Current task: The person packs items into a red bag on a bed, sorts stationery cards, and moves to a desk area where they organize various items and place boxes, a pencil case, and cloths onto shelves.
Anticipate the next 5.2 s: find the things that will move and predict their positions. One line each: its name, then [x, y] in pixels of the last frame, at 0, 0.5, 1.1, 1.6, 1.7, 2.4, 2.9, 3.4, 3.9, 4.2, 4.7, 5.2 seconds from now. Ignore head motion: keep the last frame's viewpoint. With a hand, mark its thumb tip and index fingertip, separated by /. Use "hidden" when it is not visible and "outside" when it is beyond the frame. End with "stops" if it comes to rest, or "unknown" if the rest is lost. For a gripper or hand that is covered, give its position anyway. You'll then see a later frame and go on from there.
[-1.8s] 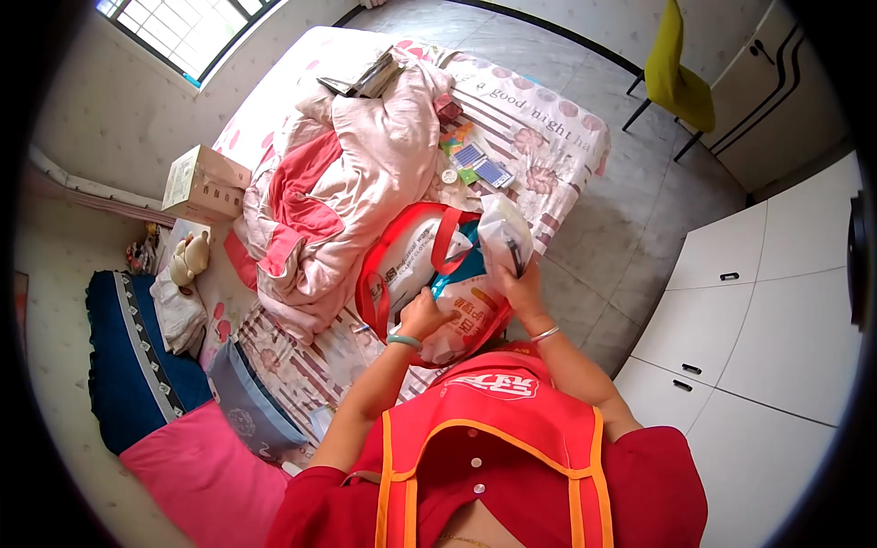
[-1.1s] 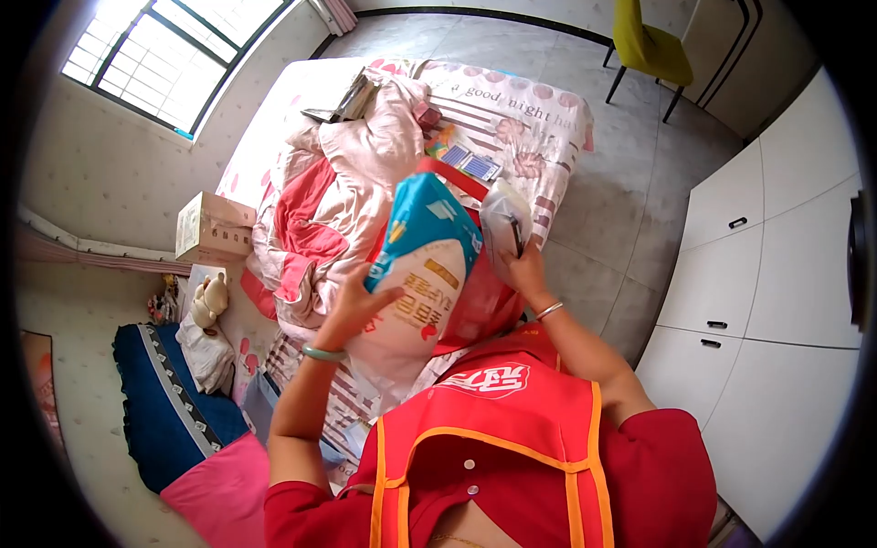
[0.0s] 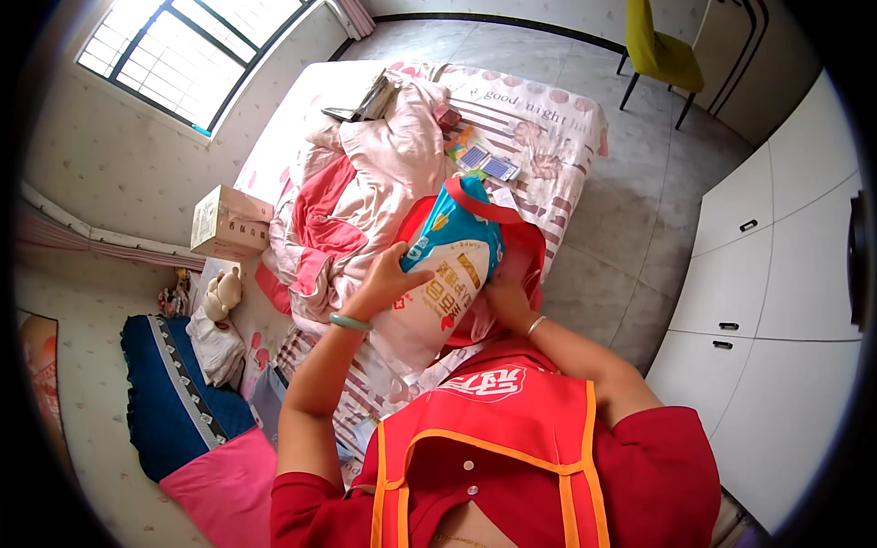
red tote bag: [510, 260] [510, 260] [510, 260] [510, 260] [510, 260] [510, 260] [391, 279] [412, 285] [368, 308] [366, 307] [367, 291] [372, 293]
white and teal pad package: [445, 274] [447, 274] [456, 276] [476, 283] [475, 284] [482, 269] [456, 288] [442, 282] [452, 280] [447, 268] [466, 273] [464, 254]
left hand: [430, 275]/[412, 258] [433, 275]/[418, 249] [436, 266]/[431, 256] [443, 267]/[446, 267] [442, 269]/[446, 268] [454, 245]/[450, 250] [426, 301]/[434, 294] [477, 342]/[477, 319] [445, 357]/[454, 361] [438, 359]/[444, 355] [424, 307]/[427, 302] [433, 276]/[424, 268]
right hand: [490, 295]/[489, 289] [459, 313]/[451, 305] [488, 319]/[482, 311] [508, 307]/[494, 311] [507, 308]/[493, 312] [513, 295]/[508, 304] [474, 362]/[447, 315] [465, 307]/[431, 289] [468, 318]/[445, 305] [458, 299]/[437, 288] [456, 334]/[441, 321] [452, 311]/[440, 298]

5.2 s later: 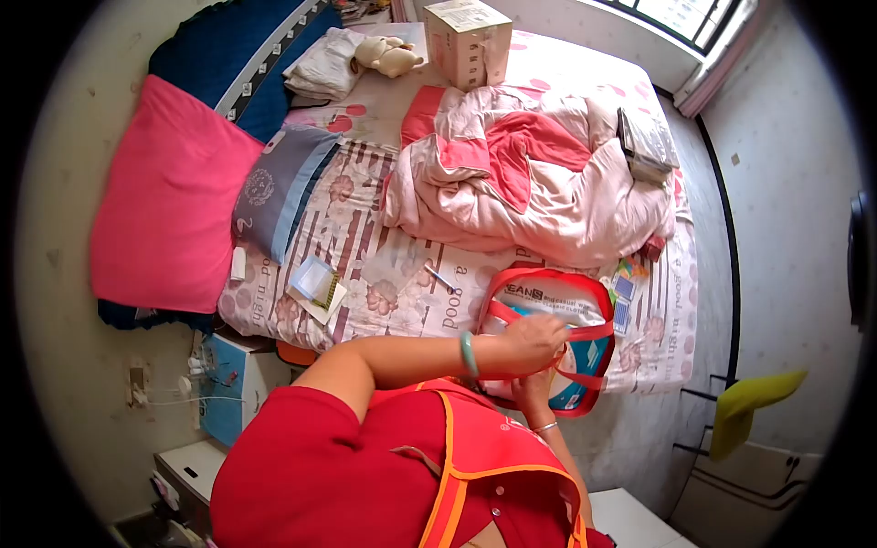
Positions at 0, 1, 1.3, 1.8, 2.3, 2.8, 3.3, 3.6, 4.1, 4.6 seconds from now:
red tote bag: [548, 329] [549, 328] [545, 331] [542, 339] [507, 339] [425, 326] [371, 272] [362, 254] [369, 255] [382, 270]
white and teal pad package: [575, 363] [568, 359] [536, 353] [361, 265] stops
left hand: [556, 352]/[558, 337] [521, 344]/[531, 315] [520, 403]/[523, 358] [489, 390]/[491, 383] [478, 338]/[478, 329] [384, 343]/[383, 336] [252, 241]/[268, 241] [317, 265]/[319, 258] [335, 271]/[330, 227] [565, 348]/[580, 314]
right hand: [511, 360]/[521, 344] [516, 349]/[536, 326] [565, 360]/[579, 344] [558, 365]/[559, 365] [618, 327]/[614, 331] [477, 297]/[475, 295] [389, 252]/[392, 245] [335, 270]/[342, 264] [344, 285]/[351, 270] [558, 328]/[557, 319]

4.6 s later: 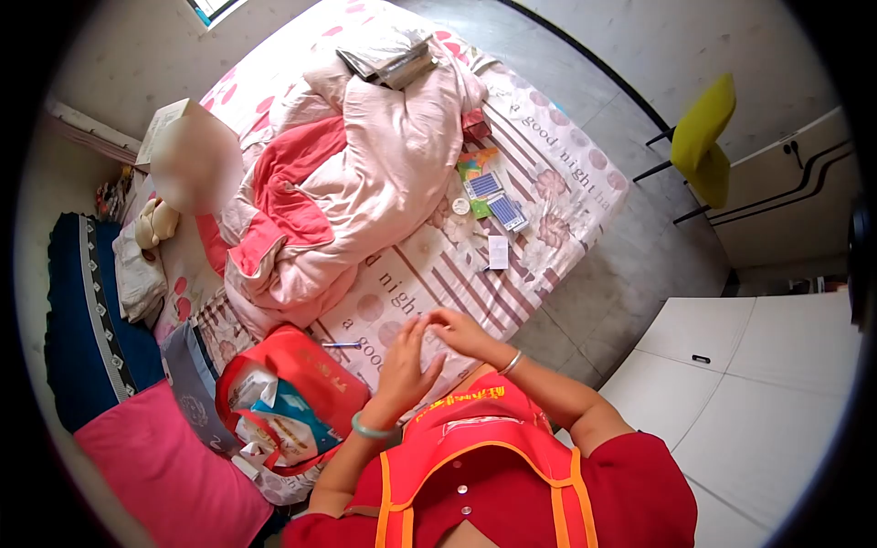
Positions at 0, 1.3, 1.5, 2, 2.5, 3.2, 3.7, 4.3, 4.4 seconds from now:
blue card pack: [506, 211] [497, 216] [506, 222] [504, 189] [513, 196] [523, 191] stops
white paper slip: [497, 252] [502, 243] [494, 245] [473, 261] [474, 268] [470, 279] stops
blue and white pen: [341, 345] [341, 345] [341, 345] [341, 345] [341, 345] [341, 345] [335, 346] [357, 309] [384, 295]
left hand: [442, 358]/[423, 319] [496, 228]/[492, 231] [491, 238]/[486, 239] [468, 253]/[466, 254] [466, 270]/[466, 266] [424, 315]/[409, 310] [350, 345]/[348, 350] [368, 314]/[369, 317] [395, 304]/[396, 308]
right hand: [433, 327]/[428, 314] [498, 214]/[502, 215] [506, 218]/[505, 217] [510, 192]/[515, 193] [514, 196]/[516, 188] [476, 257]/[476, 249] [475, 256]/[484, 251] stops

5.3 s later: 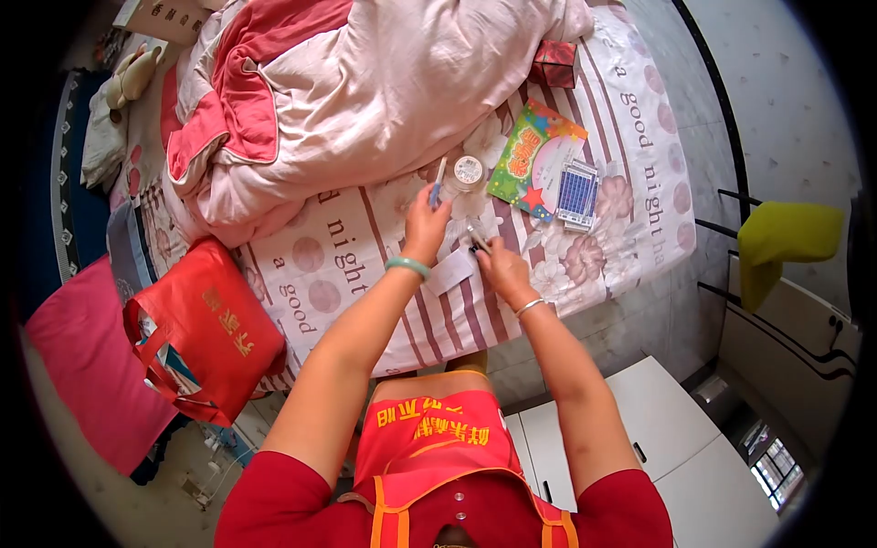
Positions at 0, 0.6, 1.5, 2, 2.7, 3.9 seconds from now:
blue and white pen: [437, 184] [454, 174] [408, 218] [406, 215] [353, 287] outside
dark slim pen: [477, 238] [519, 240] [596, 181] [592, 158] [520, 191] outside
clear tape roll: [467, 171] [466, 192] [427, 226] [425, 226] [390, 293] outside
colorful booklet: [537, 160] [537, 160] [537, 160] [538, 157] [482, 182] outside
left hand: [449, 198]/[439, 187] [468, 187]/[453, 184] [407, 215]/[417, 238] [402, 214]/[417, 240] [351, 287]/[386, 304] outside
right hand: [480, 253]/[493, 244] [512, 247]/[513, 256] [587, 189]/[589, 198] [583, 163]/[576, 165] [507, 209]/[503, 218] outside

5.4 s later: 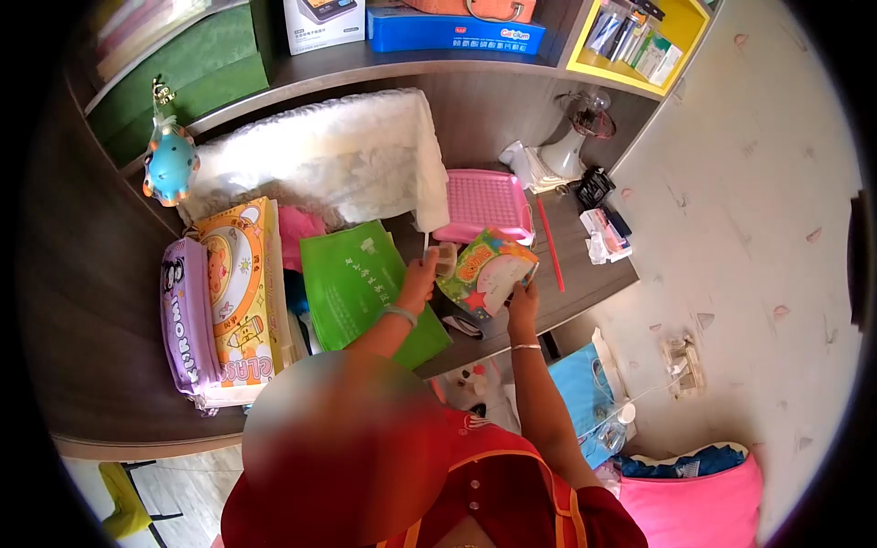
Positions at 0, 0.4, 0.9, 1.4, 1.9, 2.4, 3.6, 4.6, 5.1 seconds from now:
blue and white pen: [425, 249] [424, 248] [489, 268] [494, 268] [486, 217] hidden [276, 68] stops
dark slim pen: [530, 274] [527, 258] hidden hidden hidden hidden [291, 64] stops
clear tape roll: [444, 259] [425, 249] [416, 241] stops
colorful booklet: [486, 274] [477, 268] [474, 260] [478, 268] [478, 268] [478, 268] [483, 262] [488, 181] [422, 106]
left hand: [433, 248]/[433, 266] [433, 254]/[426, 255] [494, 270]/[502, 260] [500, 277]/[507, 273] [450, 275]/[429, 251] [318, 110]/[284, 63] [455, 292]/[441, 270] [437, 245]/[466, 206] [336, 166]/[372, 104]
right hand: [518, 281]/[516, 275] [518, 269]/[514, 270] [512, 254]/[496, 261] [502, 269]/[494, 272] [515, 205]/[506, 204] [291, 67]/[281, 58] [502, 274]/[503, 271] [534, 190]/[517, 173] [526, 132]/[510, 90]

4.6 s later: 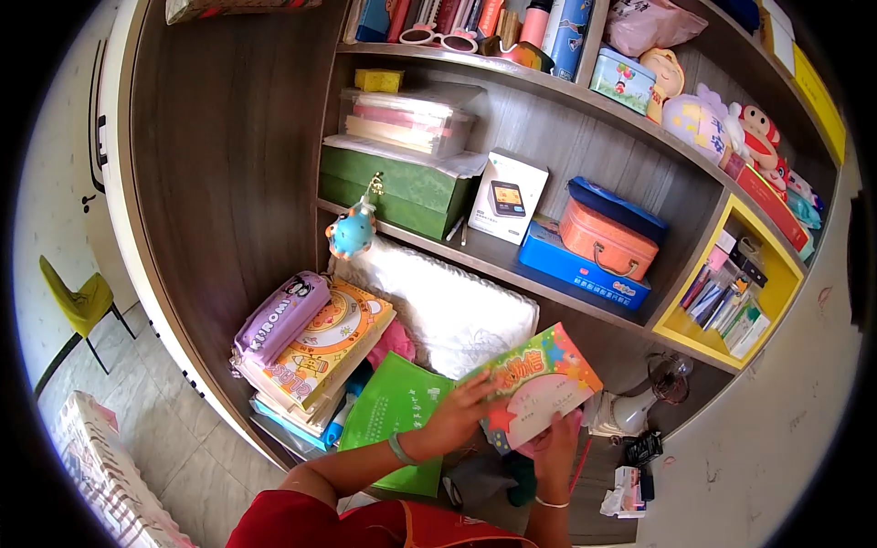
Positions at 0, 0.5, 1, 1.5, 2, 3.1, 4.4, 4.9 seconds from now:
colorful booklet: [532, 388] [498, 316] [474, 165] [491, 149] [495, 148] [403, 144] hidden hidden
left hand: [474, 413]/[509, 398] [443, 320]/[477, 301] [389, 154]/[399, 119] [426, 145]/[422, 97] [406, 146]/[423, 93] [408, 128]/[430, 80] [382, 93]/[358, 63] [392, 86]/[380, 69]
right hand: [561, 411]/[559, 395] [559, 361]/[558, 330] [550, 200]/[538, 176] [545, 175]/[535, 153] [540, 173]/[532, 151] [414, 155]/[420, 150] [432, 126]/[458, 102] [432, 127]/[458, 102]

